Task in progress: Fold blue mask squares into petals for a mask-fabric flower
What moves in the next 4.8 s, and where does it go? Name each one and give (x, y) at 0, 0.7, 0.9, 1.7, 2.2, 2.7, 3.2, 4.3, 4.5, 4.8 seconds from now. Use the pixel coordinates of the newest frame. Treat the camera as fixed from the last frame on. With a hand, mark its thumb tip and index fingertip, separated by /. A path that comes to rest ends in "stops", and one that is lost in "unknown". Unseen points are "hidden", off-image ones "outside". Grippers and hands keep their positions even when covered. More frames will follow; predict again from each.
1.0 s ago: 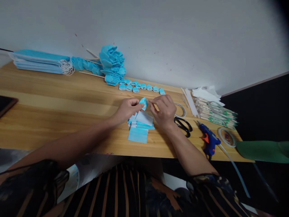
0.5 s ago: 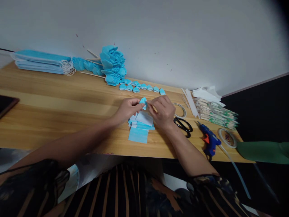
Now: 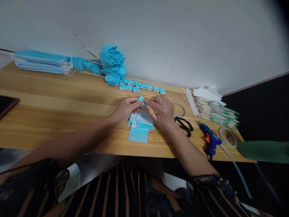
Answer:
small folded blue mask-fabric square: (141, 101) (145, 102) (144, 104) (148, 103) (149, 110) (147, 100) (142, 104) (146, 102) (146, 101) (145, 107)
left hand: (143, 102)/(140, 108) (148, 106)/(142, 109) (148, 107)/(141, 109) (148, 108)/(141, 111) (147, 111)/(144, 112) (144, 102)/(141, 106) (144, 102)/(139, 105) (143, 101)/(139, 105) (144, 101)/(140, 106) (146, 104)/(140, 110)
right hand: (148, 104)/(143, 102) (146, 103)/(146, 92) (150, 100)/(147, 92) (150, 99)/(148, 91) (149, 99)/(147, 92) (145, 102)/(147, 105) (142, 108)/(145, 110) (152, 96)/(148, 101) (149, 100)/(147, 93) (145, 107)/(144, 104)

